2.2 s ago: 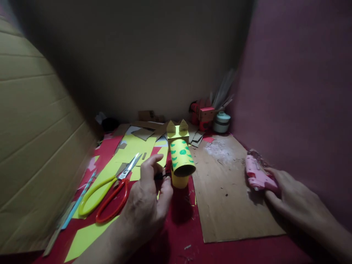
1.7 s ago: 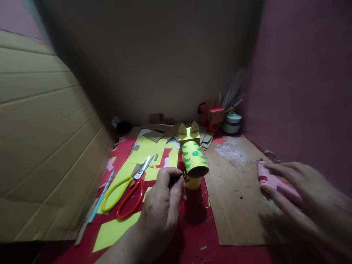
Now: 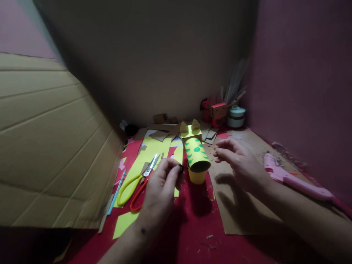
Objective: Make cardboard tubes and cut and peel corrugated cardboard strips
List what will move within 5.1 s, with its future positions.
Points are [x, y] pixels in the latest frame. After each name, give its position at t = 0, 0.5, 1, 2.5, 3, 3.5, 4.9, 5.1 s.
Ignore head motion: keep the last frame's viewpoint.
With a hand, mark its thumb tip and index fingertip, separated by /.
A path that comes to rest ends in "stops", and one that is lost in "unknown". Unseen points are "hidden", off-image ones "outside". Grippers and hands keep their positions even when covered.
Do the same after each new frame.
yellow cardboard animal with green spots: [195, 150] [194, 151] [192, 157] [181, 161] hidden hidden [180, 160] [180, 160]
black yarn tail: [181, 169] [195, 182] [166, 167] [148, 170] [149, 170] [150, 170] [145, 167] [143, 168]
left hand: [180, 168]/[182, 173] [188, 180]/[190, 182] [165, 166]/[165, 168] [147, 171]/[151, 171] [150, 169]/[152, 171] [148, 172]/[152, 172] [142, 174]/[138, 150] [131, 169]/[125, 149]
right hand: [217, 150]/[216, 148] [204, 140]/[191, 130] [203, 155]/[199, 137] [191, 168]/[190, 142] unknown

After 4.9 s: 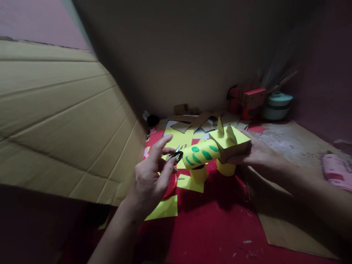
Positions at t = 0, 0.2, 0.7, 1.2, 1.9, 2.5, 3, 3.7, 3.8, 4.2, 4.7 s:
yellow cardboard animal with green spots: [212, 151] [211, 151] [211, 151] [211, 150] [215, 150] [215, 144] [212, 145] [213, 145] [212, 145] [211, 145] [213, 140]
black yarn tail: [177, 155] [175, 156] [180, 159] [180, 162] [182, 157] [181, 146] [179, 145] [179, 145] [179, 145] [178, 144] [182, 135]
left hand: [173, 162]/[169, 138] [163, 157]/[158, 135] [177, 162]/[185, 153] [176, 164]/[186, 155] [148, 149]/[148, 156] [142, 150]/[147, 163] [176, 160]/[177, 160] [175, 164]/[175, 168] [183, 169]/[182, 175] [202, 184]/[196, 195] [194, 179]/[198, 181]
right hand: [227, 161]/[225, 135] [227, 161]/[225, 134] [227, 161]/[225, 135] [227, 161]/[225, 135] [226, 160]/[225, 157] [225, 160]/[224, 151] [223, 159]/[230, 134] [225, 161]/[228, 140] [227, 162]/[228, 140] [229, 166]/[228, 140] [227, 165]/[232, 143]

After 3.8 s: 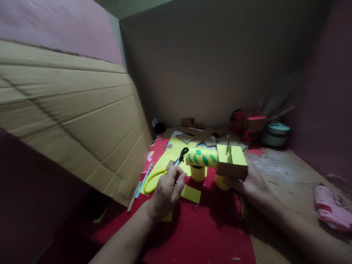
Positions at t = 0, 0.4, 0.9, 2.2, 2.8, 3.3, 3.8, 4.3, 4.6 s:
black yarn tail: [183, 154] [182, 152] [187, 145] hidden [197, 138] hidden hidden hidden hidden
left hand: [184, 176]/[183, 181] [200, 193]/[193, 202] [193, 188]/[196, 191] [208, 216]/[212, 214] [207, 210]/[211, 218] [211, 197]/[210, 175] [214, 197]/[210, 173] [220, 194]/[216, 172] [219, 191]/[217, 173]

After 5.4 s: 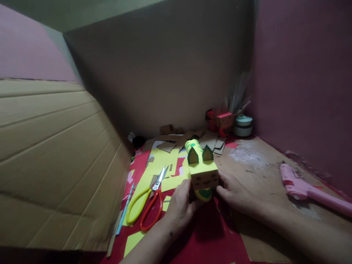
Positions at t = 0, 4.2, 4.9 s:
yellow cardboard animal with green spots: [201, 166] hidden [204, 123]
brown corrugated cardboard tube: hidden [187, 129] [181, 165]
left hand: [206, 198]/[202, 181] [182, 132]/[187, 125] [173, 169]/[185, 160]

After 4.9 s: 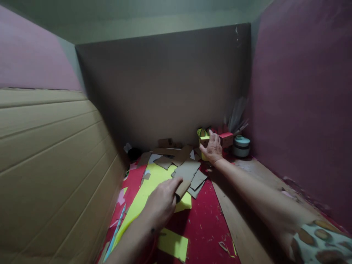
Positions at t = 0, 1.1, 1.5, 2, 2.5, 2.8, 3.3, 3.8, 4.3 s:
brown corrugated cardboard tube: [182, 188] [178, 198] [178, 199] [180, 201] [187, 203] [200, 219] [208, 224] [209, 218] [204, 217]
left hand: [174, 193]/[186, 182] [169, 202]/[178, 189] [169, 203]/[179, 190] [171, 205]/[181, 192] [184, 210]/[189, 197] [197, 223]/[202, 209] [201, 225]/[207, 209] [202, 221]/[203, 208] [188, 217]/[199, 205]
right hand: [202, 144]/[209, 131] [201, 162]/[202, 155] [200, 160]/[204, 155] [203, 159]/[205, 154] [202, 186]/[199, 182] [210, 214]/[211, 216] [217, 227]/[213, 219] [217, 224]/[215, 216] [215, 227]/[208, 223]

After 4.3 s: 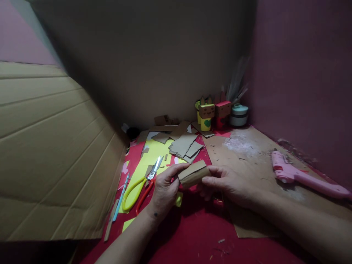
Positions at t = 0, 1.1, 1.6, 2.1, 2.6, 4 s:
brown corrugated cardboard tube: [194, 175] [191, 173] [198, 177] [203, 181] [212, 180] [210, 183]
scissors with yellow and red handles: [146, 182] [146, 182] [146, 182] [146, 182] [146, 182] [150, 190]
left hand: [180, 176]/[189, 166] [186, 174]/[186, 168] [187, 176]/[190, 162] [204, 201]/[209, 178] [199, 190]/[202, 176] [160, 171]/[159, 170]
right hand: [202, 180]/[197, 179] [203, 178]/[200, 178] [206, 180]/[209, 184] [203, 201]/[195, 168] [202, 198]/[201, 175] [205, 197]/[203, 188]

